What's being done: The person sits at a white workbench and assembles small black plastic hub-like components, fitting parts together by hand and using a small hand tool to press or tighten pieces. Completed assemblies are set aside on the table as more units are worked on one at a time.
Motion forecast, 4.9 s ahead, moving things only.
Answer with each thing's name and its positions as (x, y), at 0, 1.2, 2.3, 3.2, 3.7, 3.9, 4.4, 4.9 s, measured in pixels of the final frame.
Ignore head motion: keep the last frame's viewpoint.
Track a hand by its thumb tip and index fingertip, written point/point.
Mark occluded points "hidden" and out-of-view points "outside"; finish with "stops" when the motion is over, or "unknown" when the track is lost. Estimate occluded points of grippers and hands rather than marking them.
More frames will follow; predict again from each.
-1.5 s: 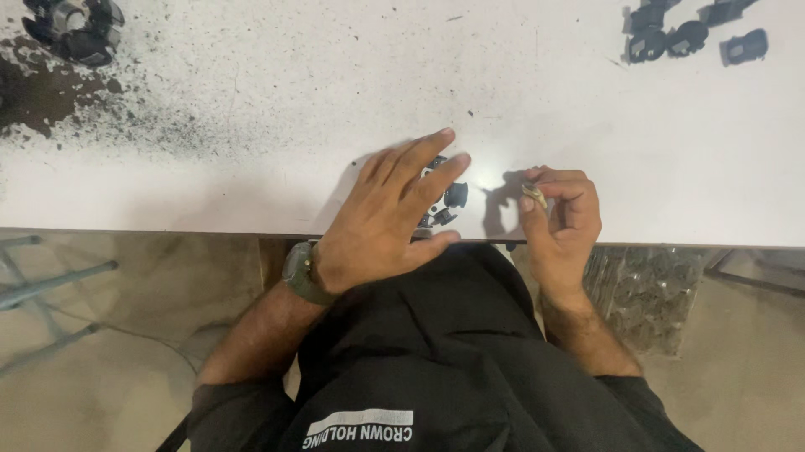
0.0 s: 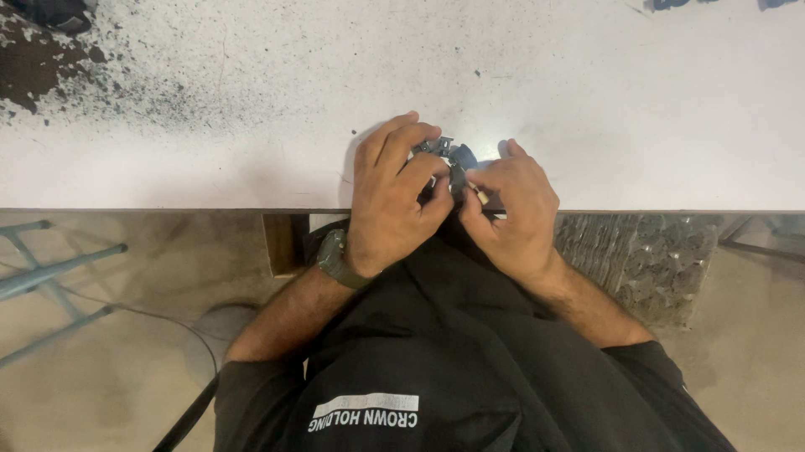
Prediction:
small blade tool with tan handle: (478, 193) (488, 191) (488, 173) (479, 174) (473, 174) (469, 179) (470, 181) (476, 181)
left hand: (442, 180)/(441, 172) (447, 171)/(445, 162) (437, 154)/(438, 136) (435, 149)/(434, 142) (435, 135)/(428, 136) (430, 135)/(424, 136) (416, 165)/(418, 155) (427, 158)/(431, 147)
right hand: (470, 188)/(475, 176) (478, 187)/(483, 175) (479, 170)/(485, 158) (466, 170)/(475, 160) (462, 172)/(469, 159) (456, 176)/(465, 163) (456, 181)/(465, 165) (462, 180)/(471, 168)

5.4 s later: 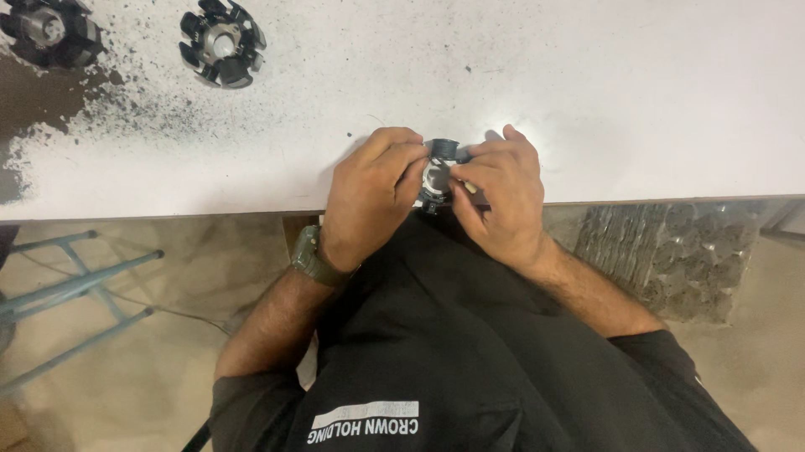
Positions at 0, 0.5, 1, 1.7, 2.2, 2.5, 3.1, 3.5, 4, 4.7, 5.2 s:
small blade tool with tan handle: (467, 186) (474, 190) (473, 186) (476, 187) (550, 113) (609, 81) (625, 92) (519, 159) (468, 163) stops
black hub with metal center: (436, 177) (444, 175) (446, 174) (451, 173) (530, 119) (587, 89) (593, 93) stops
black hub with metal center: (221, 44) (221, 44) (221, 44) (221, 44) (221, 44) (287, 61) (413, 145) (415, 145) (419, 153) (424, 154) (428, 151)
left hand: (422, 162)/(422, 149) (422, 172)/(421, 161) (431, 174)/(427, 162) (434, 174)/(430, 165) (299, 72)/(200, 27) (332, 98)/outside (449, 183)/(416, 93) (421, 150)/(423, 122) (424, 157)/(420, 137) (431, 164)/(427, 152) (430, 150)/(424, 142)
right hand: (454, 181)/(458, 169) (462, 182)/(464, 174) (463, 176)/(463, 170) (465, 171)/(464, 169) (538, 112)/(547, 106) (606, 99)/(625, 77) (621, 99)/(644, 86) (515, 166)/(536, 157) (462, 165)/(465, 149) (457, 163)/(455, 148) (462, 163)/(463, 149)

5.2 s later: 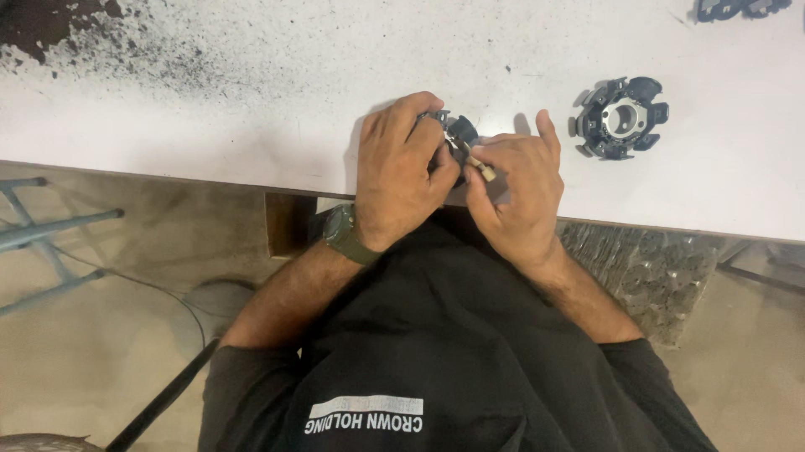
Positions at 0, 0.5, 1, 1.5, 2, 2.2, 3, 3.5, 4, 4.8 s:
black hub with metal center: (443, 148) (440, 148) (438, 150) (443, 154) (450, 161) (451, 161) (450, 163) stops
left hand: (443, 148)/(439, 138) (440, 146)/(438, 137) (436, 134)/(434, 114) (441, 144)/(442, 128) (427, 151)/(429, 135) (424, 157)/(425, 138) (442, 170)/(447, 152) (431, 163)/(431, 136) (435, 155)/(440, 138) (424, 163)/(427, 142)
right hand: (473, 166)/(478, 152) (471, 163)/(469, 152) (476, 149)/(485, 133) (478, 156)/(484, 136) (470, 166)/(470, 151) (471, 168)/(474, 156) (473, 157)/(480, 142) (469, 161)/(477, 146) (469, 161)/(477, 149) (464, 173)/(466, 163)

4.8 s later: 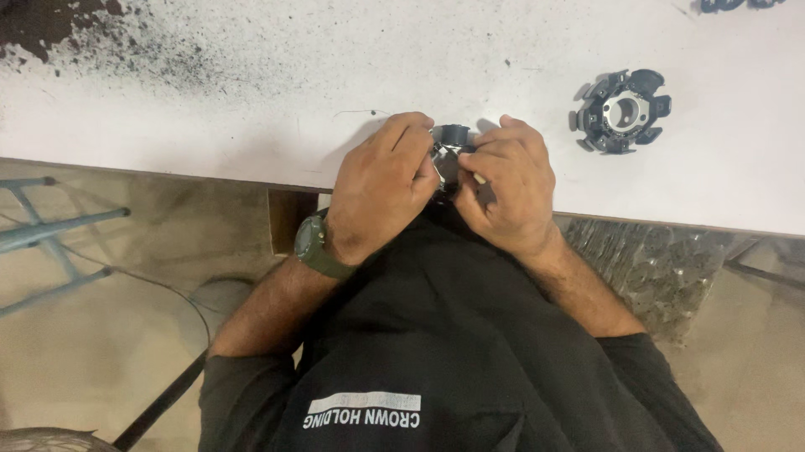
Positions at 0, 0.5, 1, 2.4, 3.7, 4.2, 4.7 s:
small blade tool with tan handle: (475, 175) (482, 167) (610, 113) (504, 166) (501, 165) (496, 162) (506, 151)
black hub with metal center: (448, 163) (456, 159) (580, 116) (598, 111) stops
black hub with metal center: hidden hidden outside (460, 142) (459, 140) (461, 139) (459, 146)
left hand: (424, 158)/(426, 137) (436, 157)/(436, 133) outside (462, 152)/(455, 134) (456, 142)/(455, 129) (457, 141)/(457, 128) (459, 127)/(462, 110)
right hand: (465, 168)/(466, 158) (474, 162)/(474, 151) (602, 122)/(619, 105) (496, 166)/(505, 153) (489, 162)/(503, 149) (489, 159)/(492, 146) (498, 148)/(506, 137)

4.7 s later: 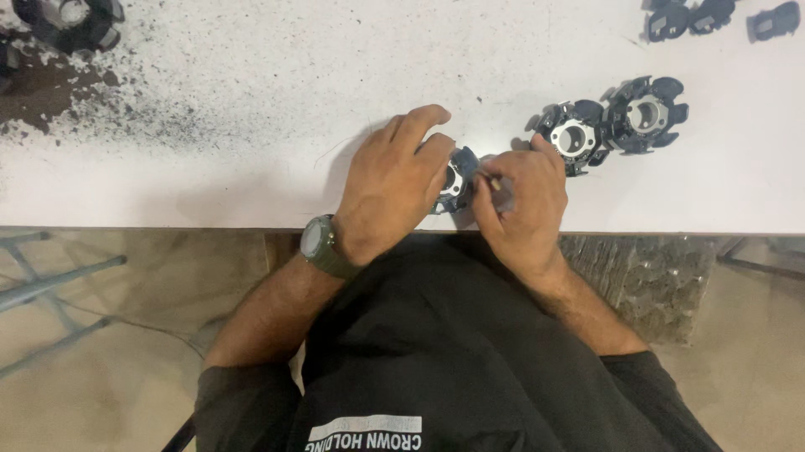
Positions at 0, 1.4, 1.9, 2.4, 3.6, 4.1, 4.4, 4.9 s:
small blade tool with tan handle: (491, 180) (480, 197) (497, 181) (587, 134) (532, 191) (487, 196) (482, 193) (490, 196)
black hub with metal center: (445, 178) (452, 188) (473, 179) (561, 141) (584, 149) stops
left hand: (444, 160)/(445, 146) (439, 197)/(437, 175) (456, 195)/(457, 169) unknown
right hand: (482, 177)/(489, 167) (467, 188)/(473, 180) (489, 176)/(494, 169) (580, 136)/(596, 134) (532, 192)/(547, 185) (475, 192)/(483, 178) stops

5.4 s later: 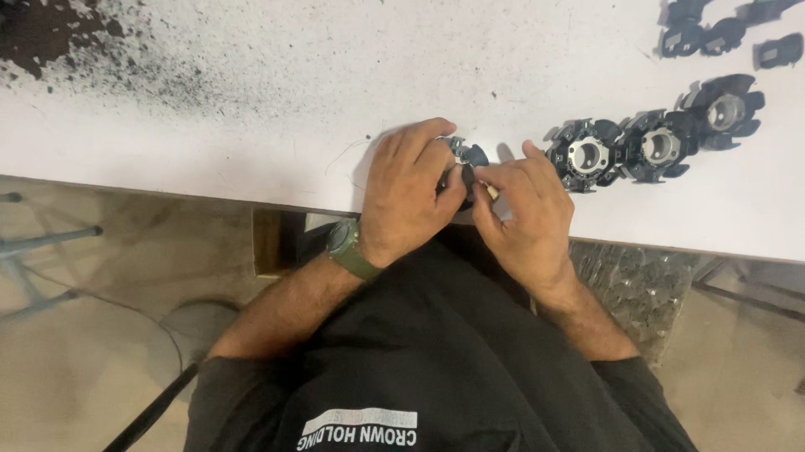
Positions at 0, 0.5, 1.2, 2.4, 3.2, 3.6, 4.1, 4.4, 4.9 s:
small blade tool with tan handle: (488, 188) (502, 174) (496, 176) (492, 192) (489, 192) (488, 192) (493, 196) (495, 198) (499, 194)
black hub with metal center: (453, 172) (454, 175) (450, 177) (454, 185) (452, 183) (455, 184) (463, 187) stops
left hand: (452, 170)/(446, 156) (452, 158)/(451, 140) (440, 170)/(443, 157) (444, 175)/(450, 149) (445, 167)/(446, 154) (458, 233)/(450, 131) (466, 234)/(451, 133) (468, 235)/(454, 136) (471, 240)/(457, 139)
right hand: (484, 184)/(487, 173) (492, 170)/(501, 161) (484, 172)/(492, 162) (484, 188)/(494, 181) (479, 188)/(489, 178) (480, 191)/(492, 183) (483, 191)/(492, 185) (485, 193)/(496, 185) (487, 192)/(501, 183)

